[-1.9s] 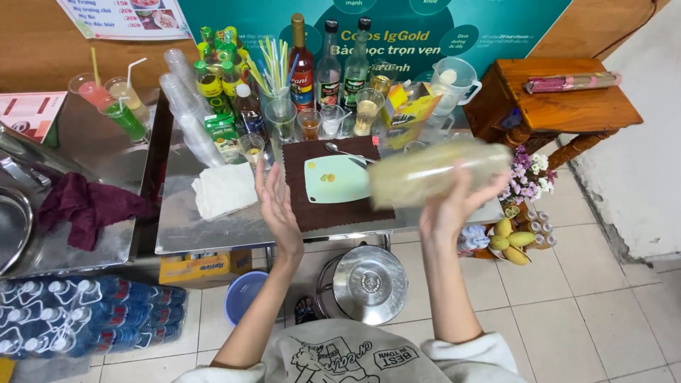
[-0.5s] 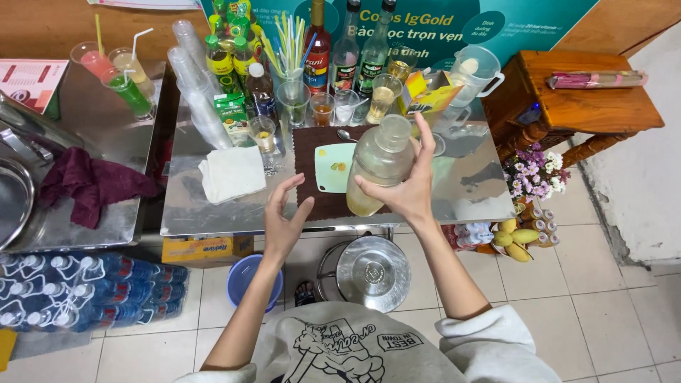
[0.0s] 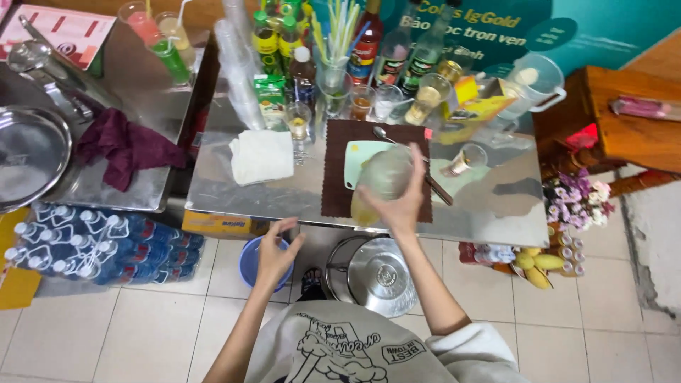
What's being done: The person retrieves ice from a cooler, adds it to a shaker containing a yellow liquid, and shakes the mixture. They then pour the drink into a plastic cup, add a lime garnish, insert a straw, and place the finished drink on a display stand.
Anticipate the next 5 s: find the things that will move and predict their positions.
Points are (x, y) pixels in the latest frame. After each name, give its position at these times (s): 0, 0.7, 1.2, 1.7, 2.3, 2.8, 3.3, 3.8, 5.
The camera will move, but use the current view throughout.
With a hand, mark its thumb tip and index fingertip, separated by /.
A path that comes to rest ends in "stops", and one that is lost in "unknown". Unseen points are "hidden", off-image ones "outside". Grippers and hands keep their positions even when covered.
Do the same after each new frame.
clear shaker body: (375, 191) (308, 150) (311, 155) (315, 165) (313, 170) (307, 177) stops
small clear shaker cap: (398, 162) (310, 142) (313, 145) (320, 147) (350, 131) (331, 156) (326, 147) stops
clear domed shaker strainer lid: (389, 173) (309, 145) (313, 150) (320, 163) (315, 166) (309, 174) (308, 170) (305, 160) (301, 153)
left hand: (304, 235)/(297, 218) (275, 228)/(266, 214) (327, 169)/(305, 147) (327, 179)/(313, 153) (325, 184)/(307, 157) (322, 190)/(303, 163) (322, 190)/(305, 164) (322, 189)/(303, 160) (321, 199)/(307, 162)
right hand: (360, 186)/(423, 141) (289, 167)/(324, 117) (304, 151)/(318, 134) (314, 156)/(311, 134) (338, 140)/(351, 119) (327, 160)/(334, 137) (294, 182)/(300, 147) (288, 190)/(312, 135) (293, 181)/(303, 130)

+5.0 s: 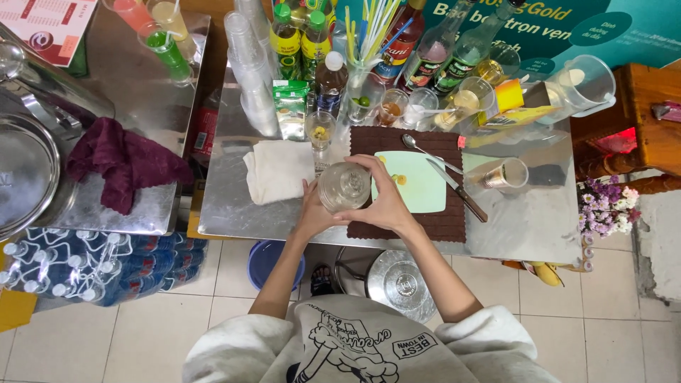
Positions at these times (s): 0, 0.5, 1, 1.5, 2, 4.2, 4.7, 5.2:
clear domed shaker strainer lid: (345, 186) (349, 193) (359, 181) (388, 172) (362, 163) (369, 163) stops
right hand: (335, 219)/(346, 158) (340, 218)/(352, 164) (346, 207)/(361, 155) (377, 188)/(400, 151) (354, 181)/(374, 142) unknown

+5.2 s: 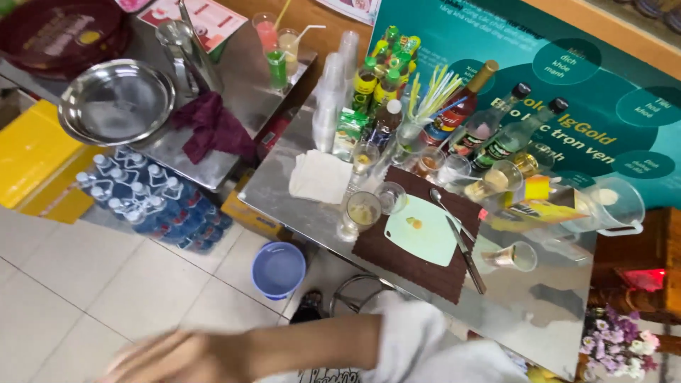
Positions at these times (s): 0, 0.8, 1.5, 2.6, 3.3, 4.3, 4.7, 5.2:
clear shaker body: (360, 214) (360, 214) (364, 211) (399, 218) (443, 232) (462, 221) (468, 217) (481, 203)
clear plastic cup: hidden (336, 72) (335, 76) (344, 201) (401, 217) (413, 221) (419, 223) (422, 224)

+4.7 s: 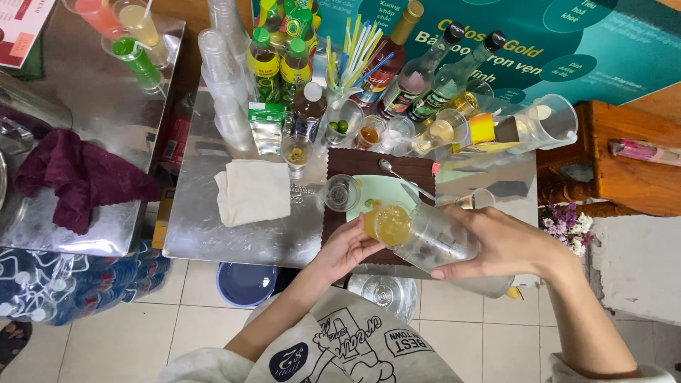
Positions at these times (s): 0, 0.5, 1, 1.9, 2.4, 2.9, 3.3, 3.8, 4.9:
clear shaker body: (447, 247) (462, 239) (429, 244) (320, 235) (310, 226) (310, 226) (310, 226) (306, 228) (258, 242)
clear plastic cup: (383, 223) (386, 225) (371, 218) (287, 216) (294, 210) (322, 200) (330, 181) (336, 166) (303, 199)
left hand: (365, 219)/(375, 214) (367, 222)/(374, 221) (349, 213)/(363, 214) (265, 220)/(280, 211) (269, 216)/(283, 204) (297, 204)/(313, 198) (271, 193)/(282, 177) (319, 259)/(290, 210) (281, 259)/(244, 223)
right hand: (436, 279)/(433, 223) (442, 261)/(441, 199) (434, 288)/(419, 211) (306, 261)/(326, 213) (334, 248)/(354, 206) (310, 234)/(321, 163) (325, 209)/(331, 154) (323, 187)/(331, 143) (296, 218)/(300, 189)

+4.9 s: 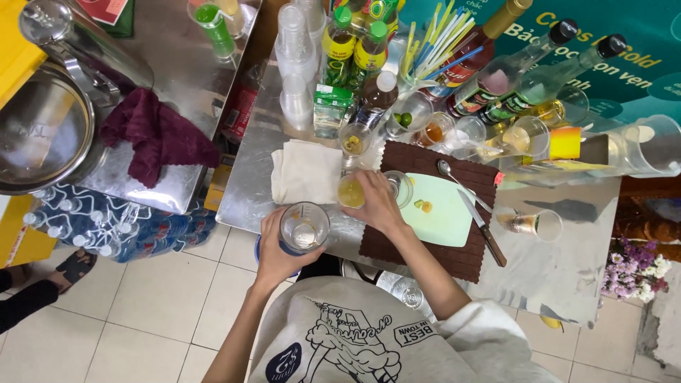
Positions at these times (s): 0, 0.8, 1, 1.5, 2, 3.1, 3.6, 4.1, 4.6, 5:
clear shaker body: (303, 229) (305, 224) (308, 226) (318, 215) (327, 187) (338, 194) (326, 201) (319, 206) (313, 209) (318, 212)
long metal spoon: (464, 186) (464, 186) (459, 187) (474, 178) (430, 179) (380, 176) (395, 183) (388, 190) (403, 193) (373, 202)
left hand: (323, 249)/(293, 208) (320, 253)/(290, 206) (320, 258)/(296, 204) (313, 249)/(319, 191) (318, 221)/(337, 164) (330, 225)/(349, 171) (329, 220)/(338, 174) (321, 220)/(321, 185) (314, 226)/(317, 188) (305, 239)/(327, 192)
right hand: (343, 210)/(351, 181) (473, 193)/(474, 190) (471, 201)/(475, 197) (486, 207)/(489, 205) (435, 207)/(435, 205) (380, 197)/(376, 198) (404, 205)/(403, 205) (396, 206)/(396, 205) (413, 213)/(414, 213) (385, 225)/(384, 225)

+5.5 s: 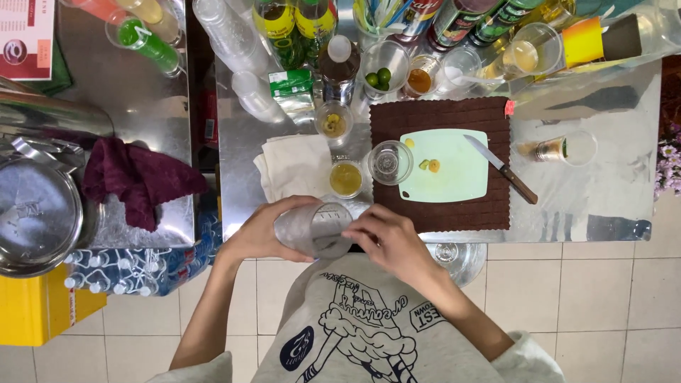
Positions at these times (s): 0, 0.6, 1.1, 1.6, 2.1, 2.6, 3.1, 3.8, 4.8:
clear shaker body: (314, 230) (316, 194) (317, 188) (318, 224) (292, 226) (277, 216) (273, 219) (293, 222) (298, 225)
long metal spoon: (336, 235) (385, 202) (401, 200) (341, 225) (300, 224) (284, 192) (283, 198) (300, 225) (309, 231)
small green lime slice: (424, 165) (424, 165) (424, 165) (424, 165) (424, 165) (424, 165) (424, 165) (424, 171) (459, 186)
left hand: (311, 265)/(321, 201) (341, 215)/(315, 176) (349, 203)/(317, 174) (314, 263)/(325, 197) (302, 266)/(283, 202) (304, 244)/(261, 194) (304, 243)/(261, 195) (320, 238)/(277, 206) (249, 261)/(245, 266)
right hand: (351, 231)/(347, 232) (408, 205)/(407, 204) (426, 201)/(424, 204) (366, 229)/(362, 230) (388, 200)/(387, 190) (419, 204)/(422, 202) (441, 176)/(442, 168) (430, 177)/(430, 176) (453, 191)/(454, 188)

